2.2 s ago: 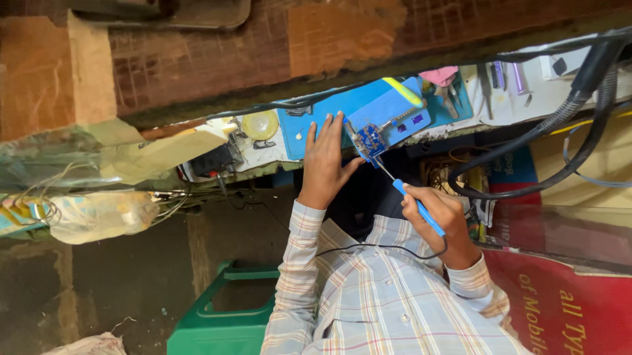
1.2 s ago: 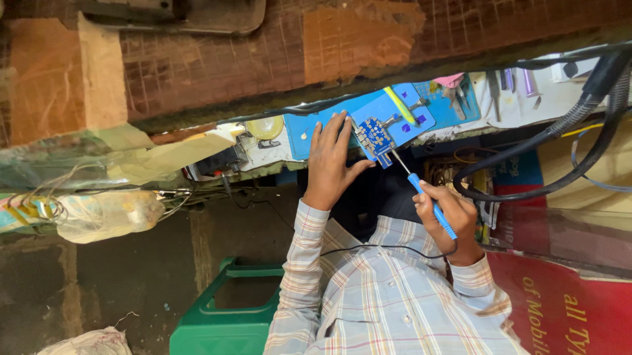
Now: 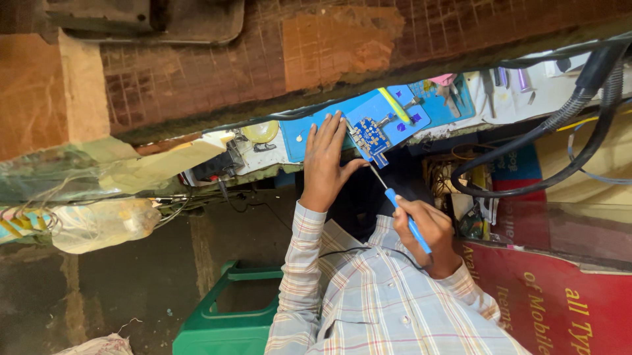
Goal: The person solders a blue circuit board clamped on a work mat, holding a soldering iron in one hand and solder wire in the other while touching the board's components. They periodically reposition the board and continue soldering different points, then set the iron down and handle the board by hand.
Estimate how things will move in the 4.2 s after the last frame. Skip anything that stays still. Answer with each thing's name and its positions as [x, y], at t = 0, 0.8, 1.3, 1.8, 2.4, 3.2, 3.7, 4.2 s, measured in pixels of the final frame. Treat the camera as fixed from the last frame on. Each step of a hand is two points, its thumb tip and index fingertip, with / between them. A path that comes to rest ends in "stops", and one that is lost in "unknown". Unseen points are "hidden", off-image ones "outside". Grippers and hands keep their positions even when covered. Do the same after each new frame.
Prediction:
blue soldering iron: [399, 207] [420, 196] [417, 193] [413, 196] [412, 199] [419, 193] [409, 198] [412, 197]
left hand: [366, 162]/[343, 119] [340, 145]/[339, 137] [358, 159]/[340, 117] [360, 160]/[341, 115] [359, 158]/[341, 117] [354, 155]/[340, 118] stops
right hand: [400, 210]/[401, 197] [423, 199]/[422, 187] [418, 197]/[418, 185] [415, 200]/[416, 188] [414, 203]/[414, 190] [418, 198]/[419, 184] [412, 201]/[412, 190] [413, 204]/[415, 191]

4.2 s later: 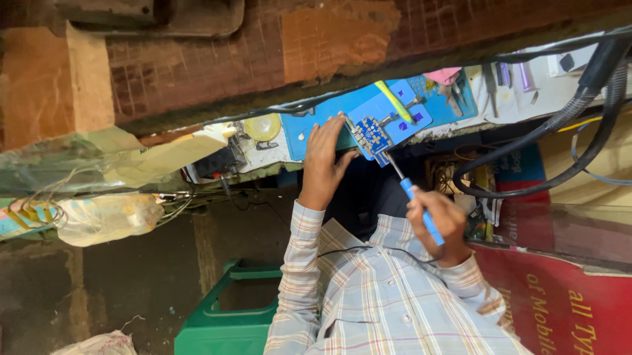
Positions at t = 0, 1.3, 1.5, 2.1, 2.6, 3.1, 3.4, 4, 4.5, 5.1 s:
blue soldering iron: [414, 196] [271, 167] [270, 160] stops
clear spray bottle: hidden [347, 65] [347, 65] [339, 63] [409, 203] [407, 221] [410, 214] [411, 218] [410, 215] [410, 206]
left hand: [356, 154]/[341, 116] [260, 240]/[258, 235] [262, 239]/[260, 234] [300, 223]/[297, 219] [397, 236]/[384, 197] [426, 266]/[419, 214] [433, 256]/[423, 210] [432, 258]/[421, 214] [429, 251]/[420, 213] [432, 239]/[420, 198]
right hand: [415, 204]/[417, 191] [287, 179]/[270, 155] [323, 144]/[320, 125] [338, 24]/outside [436, 199]/[449, 159] [388, 183]/[390, 159] [390, 170]/[394, 152] [390, 175]/[398, 157] [391, 171]/[399, 154] [391, 156]/[396, 148]

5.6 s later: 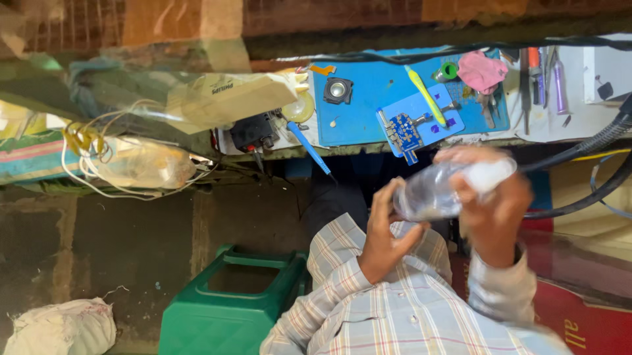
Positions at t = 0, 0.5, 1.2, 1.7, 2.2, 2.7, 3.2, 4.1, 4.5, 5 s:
clear spray bottle: [439, 191] [374, 59] hidden hidden hidden hidden hidden hidden hidden hidden
yellow and blue toothbrush: [425, 94] [431, 97] [438, 100] [426, 169] [415, 159] [416, 153] [421, 169] [419, 173] [410, 152] [414, 153]
left hand: [429, 231]/[399, 184] [411, 232]/[405, 213] [394, 161]/[378, 133] [396, 163]/[381, 134] [396, 160]/[380, 134] [394, 160]/[378, 133] stops
right hand: [451, 172]/[454, 153] [365, 11]/[367, 19] [442, 115]/[440, 90] [437, 182]/[429, 154] [425, 171]/[418, 146] [424, 169]/[416, 143] [426, 180]/[423, 154] [429, 186]/[422, 159] [416, 162]/[410, 140] [419, 159]/[416, 138]

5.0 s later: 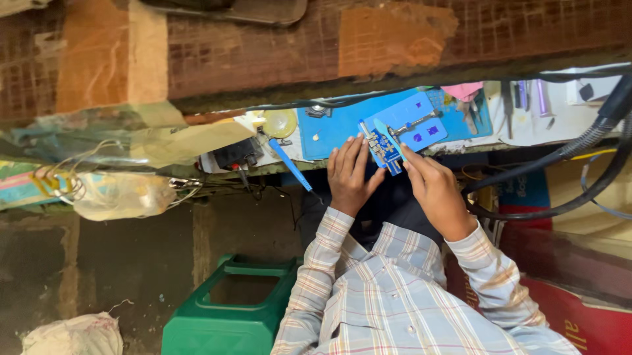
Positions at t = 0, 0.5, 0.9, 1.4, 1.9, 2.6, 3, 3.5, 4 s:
yellow and blue toothbrush: [404, 159] [416, 164] [412, 155] [413, 189] [422, 194] [417, 204] [415, 207] [412, 202] [408, 189]
right hand: [408, 165]/[404, 145] [421, 172]/[419, 152] [418, 163]/[413, 144] [420, 201]/[417, 175] [426, 206]/[423, 180] [423, 216]/[419, 190] [420, 218]/[416, 193] [417, 213]/[413, 188] [412, 200]/[408, 176]

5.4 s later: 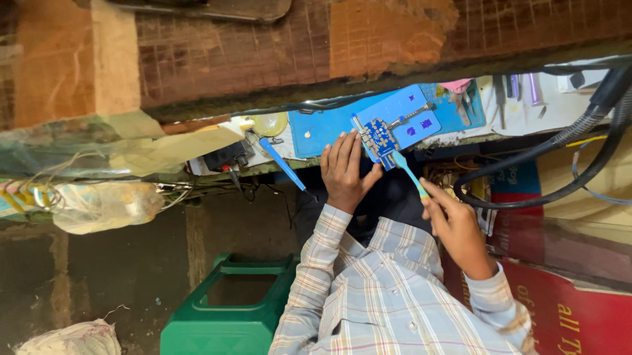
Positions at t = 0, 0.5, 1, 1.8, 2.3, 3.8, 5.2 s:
yellow and blue toothbrush: [423, 192] [398, 193] [417, 172] [396, 170] [411, 148] [365, 58] [365, 58]
left hand: [377, 161]/[358, 137] [381, 161]/[357, 135] [378, 159]/[357, 135] [377, 159]/[357, 135] [377, 158]/[358, 134] [384, 155]/[363, 130] [365, 230]/[363, 223]
right hand: [426, 204]/[423, 181] [407, 200]/[397, 175] [423, 184]/[419, 160] [403, 181]/[397, 158] [413, 159]/[409, 139] [405, 171]/[401, 162] [358, 182]/[357, 168]

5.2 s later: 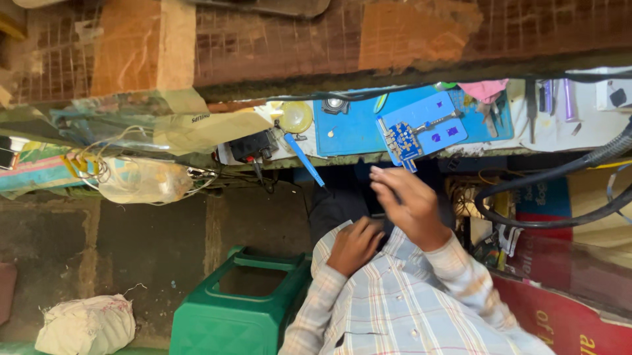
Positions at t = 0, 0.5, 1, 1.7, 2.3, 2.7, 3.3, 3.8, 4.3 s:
blue soldering iron: [298, 152] [303, 154] [475, 219] [492, 241] [484, 249] [476, 244] [473, 244] [472, 242] [478, 251]
blue circuit board in clamp holder: [422, 127] [422, 127] [422, 127] [416, 124] [414, 128] [415, 128] [415, 113] [415, 111] [416, 135]
left hand: [379, 236]/[378, 228] [363, 237]/[363, 229] [365, 244]/[365, 238] [396, 167]/[393, 142] [384, 160]/[370, 127] [374, 135]/[368, 118] [372, 122]/[367, 112] [371, 121]/[367, 111] [368, 151]/[373, 128]
right hand: [376, 186]/[377, 172] [303, 164]/[292, 148] [469, 221]/[481, 207] [488, 248]/[496, 235] [484, 258]/[487, 237] [476, 254]/[480, 234] [472, 250]/[476, 232] [471, 248]/[475, 231] [475, 255]/[480, 239]

